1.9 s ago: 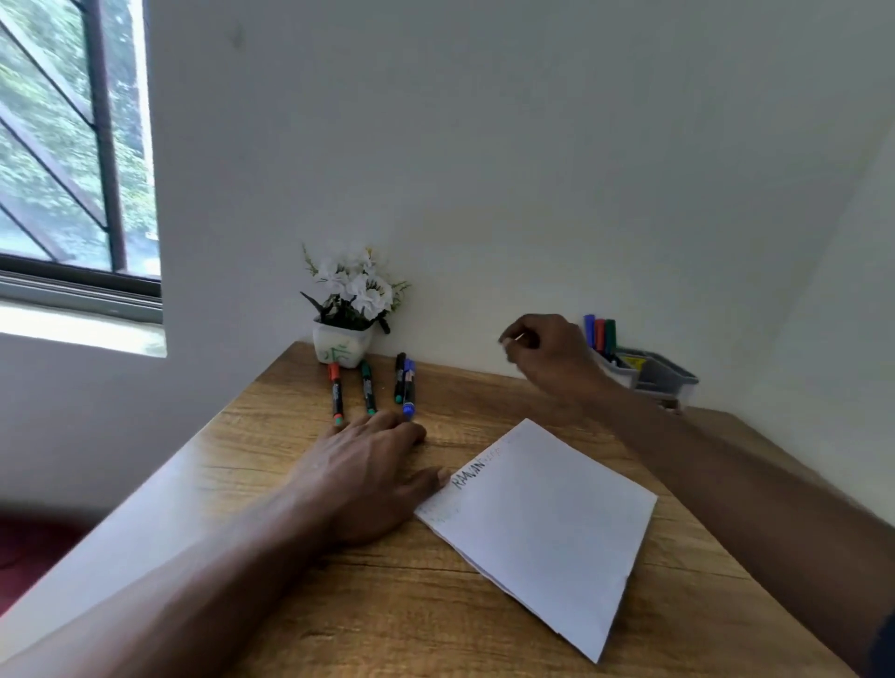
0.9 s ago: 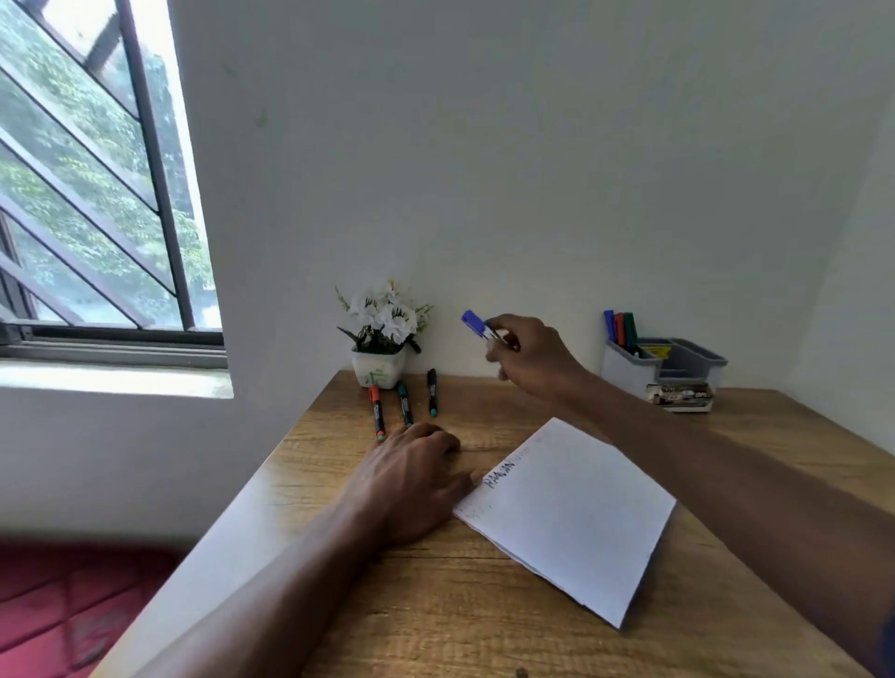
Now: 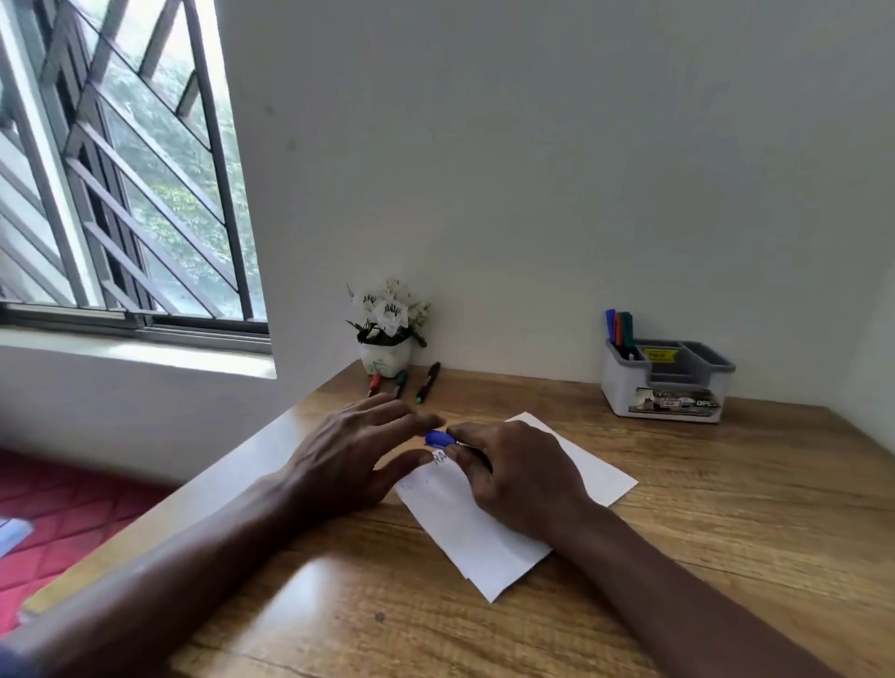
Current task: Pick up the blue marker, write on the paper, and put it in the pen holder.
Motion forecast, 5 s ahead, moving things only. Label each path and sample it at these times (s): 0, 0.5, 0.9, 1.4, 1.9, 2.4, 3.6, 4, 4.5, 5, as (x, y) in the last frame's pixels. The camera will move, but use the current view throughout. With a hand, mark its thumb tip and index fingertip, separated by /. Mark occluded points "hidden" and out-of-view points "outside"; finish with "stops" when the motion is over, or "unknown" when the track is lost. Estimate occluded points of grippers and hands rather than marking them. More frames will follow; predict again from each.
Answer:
blue marker: (470, 449) (448, 428) (472, 412) (449, 424) (450, 441) (445, 436) (443, 437) (446, 435) (447, 436) (455, 433)
blue marker cap: (439, 439) (428, 422) (416, 438) (413, 442) stops
left hand: (427, 447)/(439, 417) (422, 426)/(428, 406) (417, 443)/(417, 429) (429, 459)/(425, 428) stops
right hand: (450, 443)/(440, 420) (452, 427)/(439, 399) (492, 415)/(475, 376) (447, 425)/(444, 415) (439, 464)/(445, 453) (436, 465)/(454, 467) (441, 462)/(463, 466) (450, 460)/(464, 465) (449, 457)/(464, 462) (460, 452)/(472, 461)

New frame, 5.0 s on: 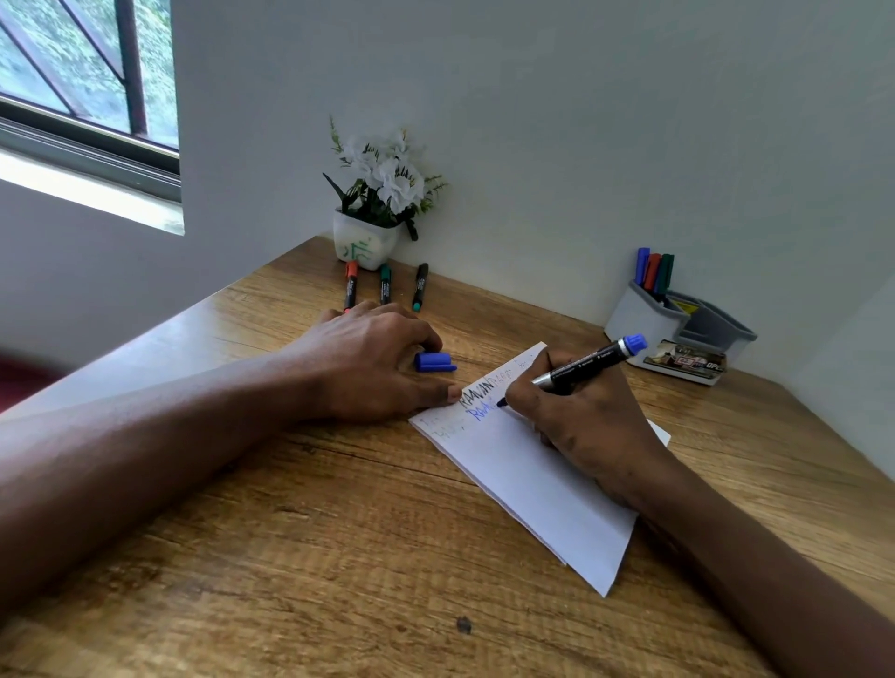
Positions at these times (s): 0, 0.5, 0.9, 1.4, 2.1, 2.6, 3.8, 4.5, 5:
blue marker: (576, 370) (578, 370) (567, 370) (581, 365) (592, 358) (574, 366) (632, 352) (742, 245) (733, 278)
blue marker cap: (435, 362) (434, 361) (434, 362) (437, 326) (462, 342) (472, 350) (619, 284) (792, 196) (744, 256)
left hand: (465, 388)/(447, 341) (466, 386)/(447, 341) (463, 384)/(447, 340) (443, 337)/(454, 321) (469, 353)/(481, 340) (478, 368)/(494, 350) (502, 355)/(485, 327) (499, 363)/(497, 327) (503, 362)/(499, 325)
right hand: (505, 385)/(520, 399) (506, 382)/(520, 397) (505, 373)/(514, 389) (549, 348)/(523, 341) (568, 349)/(536, 341) (544, 360)/(528, 355) (631, 320)/(613, 302) (746, 237)/(815, 182) (719, 291)/(748, 253)

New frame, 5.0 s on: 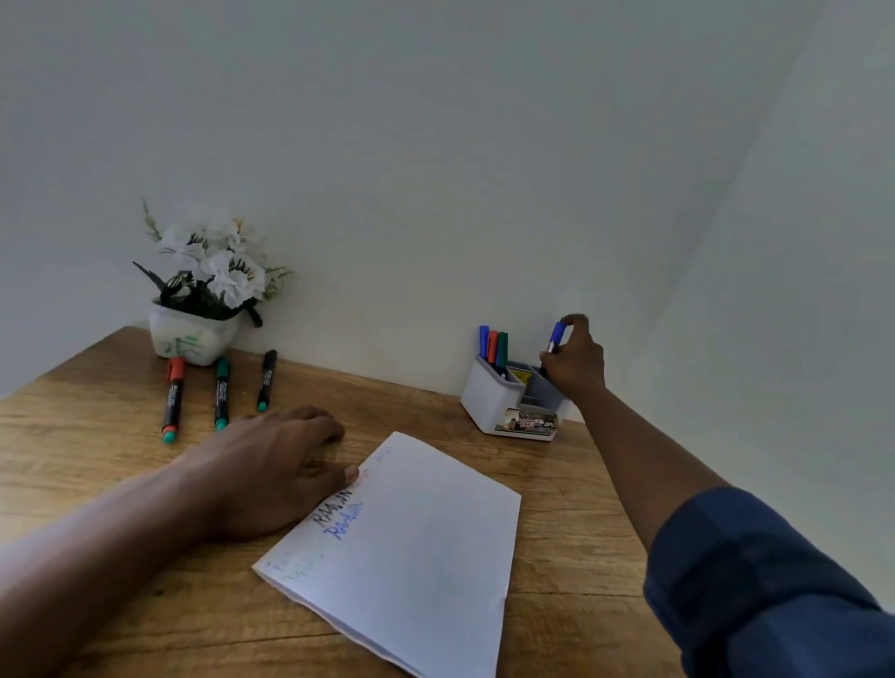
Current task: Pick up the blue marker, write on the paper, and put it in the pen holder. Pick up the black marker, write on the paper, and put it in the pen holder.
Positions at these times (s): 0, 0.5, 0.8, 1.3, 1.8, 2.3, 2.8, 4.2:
blue marker: (552, 350) (547, 360) (543, 367) stops
blue marker cap: (558, 331) (551, 344) (548, 351) stops
black marker: (266, 383) (266, 383) (266, 383) (280, 382) (391, 324) (410, 445) (412, 442) (452, 469)
black marker cap: (270, 361) (270, 361) (270, 361) (263, 356) (370, 307) (373, 430) (366, 427) (341, 464)
left hand: (362, 465)/(357, 420) (364, 468)/(355, 424) (359, 480)/(354, 422) (356, 479)/(343, 431) (358, 482)/(350, 433) (368, 436)/(390, 397) (361, 428)/(371, 417) (351, 503)/(340, 429)
right hand: (545, 360)/(560, 328) (529, 329)/(524, 302) (361, 360)/(353, 357) (257, 374)/(274, 361) (389, 334)/(382, 319) (402, 445)/(386, 422) (413, 435)/(394, 413) (380, 507)/(382, 509)

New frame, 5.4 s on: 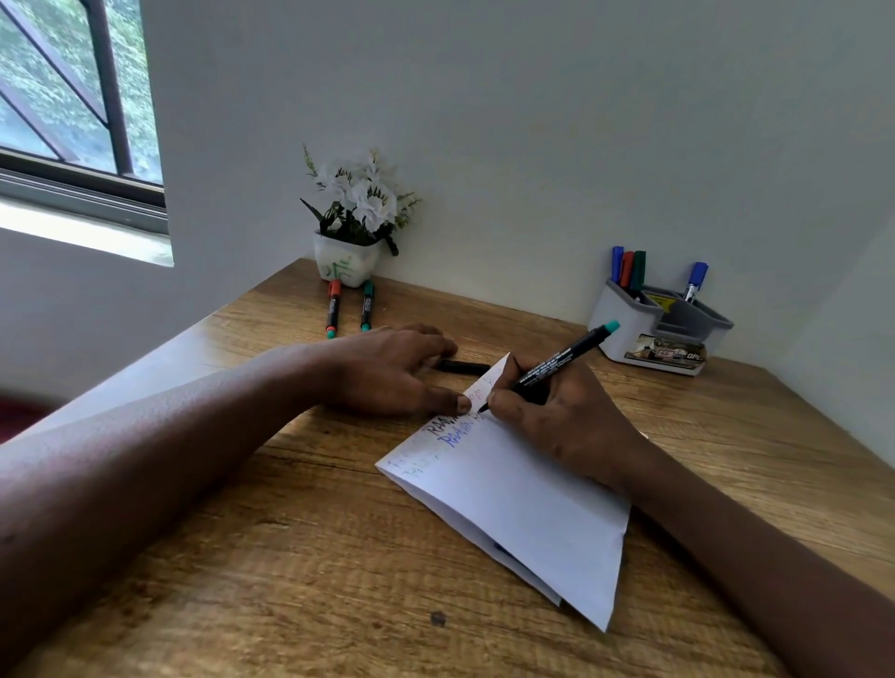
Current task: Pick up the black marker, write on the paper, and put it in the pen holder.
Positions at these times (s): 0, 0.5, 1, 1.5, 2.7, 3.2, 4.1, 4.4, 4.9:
black marker: (554, 365) (559, 360) (565, 357) (564, 354) (591, 352) (592, 362) (592, 352) (595, 347) (645, 332)
black marker cap: (463, 368) (463, 367) (463, 367) (465, 367) (472, 370) (467, 340) (511, 350) (512, 344) (654, 266)
left hand: (469, 396)/(463, 341) (469, 396)/(464, 342) (469, 396)/(464, 342) (469, 395)/(463, 341) (469, 368)/(469, 340) (454, 335)/(467, 334) (490, 348)/(492, 357) (498, 335)/(501, 340) (474, 379)/(461, 350)
right hand: (488, 396)/(500, 407) (492, 388)/(507, 407) (495, 381)/(507, 401) (496, 381)/(509, 400) (524, 359)/(521, 374) (557, 344)/(518, 339) (535, 332)/(547, 352) (550, 317)/(523, 334) (643, 278)/(633, 270)

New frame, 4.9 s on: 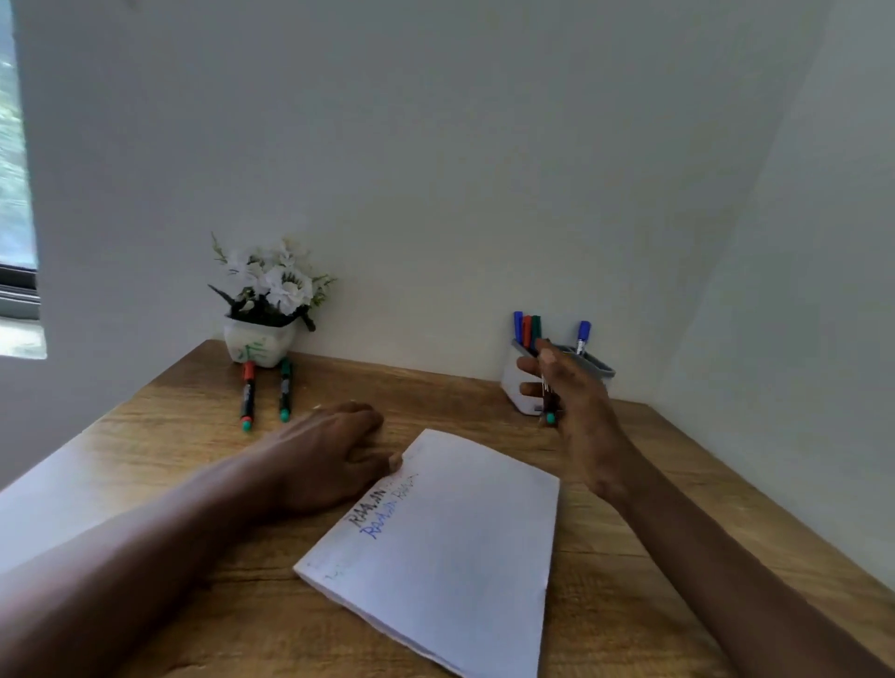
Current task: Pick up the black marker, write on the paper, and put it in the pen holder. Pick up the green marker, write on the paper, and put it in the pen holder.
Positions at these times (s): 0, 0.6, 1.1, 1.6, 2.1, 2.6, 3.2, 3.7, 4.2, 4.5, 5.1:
black marker: (548, 391) (616, 305) (592, 348) stops
black marker cap: (547, 335) (638, 267) (595, 337) stops
green marker: (285, 391) (285, 391) (285, 391) (285, 391) (285, 391) (342, 376) (448, 416) (444, 447) (458, 457) (450, 467) (474, 437)
green marker cap: (287, 368) (287, 368) (287, 368) (287, 368) (287, 368) (328, 351) (414, 403) (395, 431) (366, 425) (357, 447) (353, 448)
folded white paper: (447, 548) (447, 548) (447, 548) (409, 563) (411, 577) (405, 589) stops
left hand: (402, 454)/(386, 424) (408, 452)/(398, 410) (410, 451)/(401, 408) (398, 457)/(431, 444) (381, 481)/(417, 457) (382, 480)/(419, 453) (375, 459)/(402, 434) (401, 432)/(418, 417) (365, 428)/(379, 410) (359, 441)/(361, 423) (378, 462)/(379, 420)
right hand: (539, 349)/(532, 339) (625, 296)/(643, 248) (595, 352)/(612, 335) (524, 367)/(517, 342) (304, 363)/(316, 373) (328, 367)/(339, 366) (431, 410)/(425, 410) (419, 435)/(406, 417) (422, 456)/(425, 450) (414, 479)/(414, 441) (463, 434)/(414, 422)

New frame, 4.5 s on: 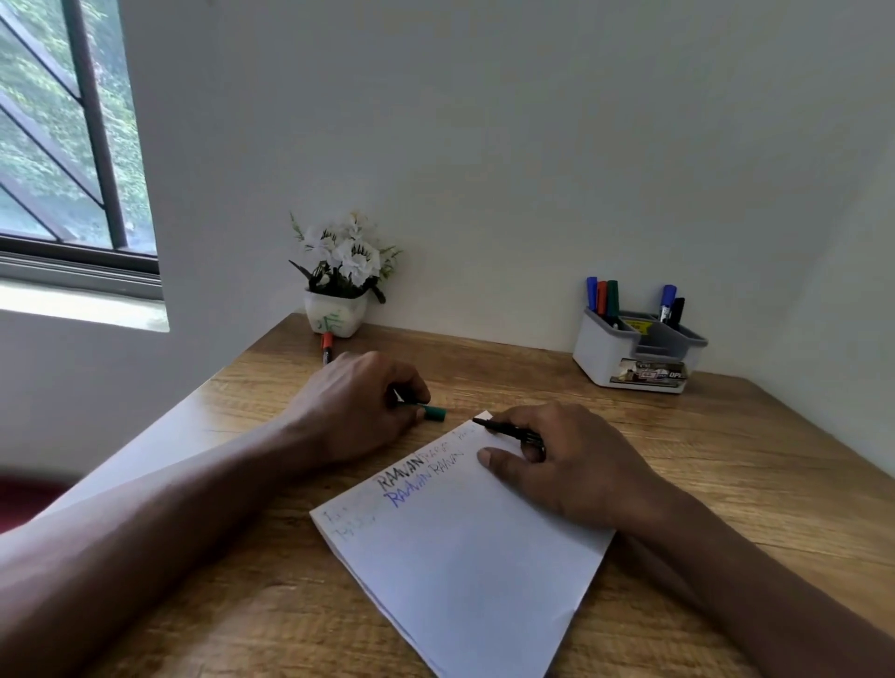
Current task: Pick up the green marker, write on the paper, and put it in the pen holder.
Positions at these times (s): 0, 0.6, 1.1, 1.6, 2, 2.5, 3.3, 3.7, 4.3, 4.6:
green marker: (515, 432) (539, 400) (538, 420) (530, 402) (531, 400) (530, 404) (537, 401) (532, 401) (539, 396) (541, 398)
left hand: (425, 406)/(427, 388) (443, 425)/(444, 386) (442, 426)/(446, 396) stops
right hand: (479, 442)/(478, 407) (527, 399)/(478, 387) (478, 428)/(470, 427) (473, 426)/(484, 437) (476, 421)/(483, 435) (472, 425)/(490, 439) (478, 422)/(493, 438) (478, 422)/(489, 434) (481, 416)/(494, 433) (482, 413)/(493, 429)

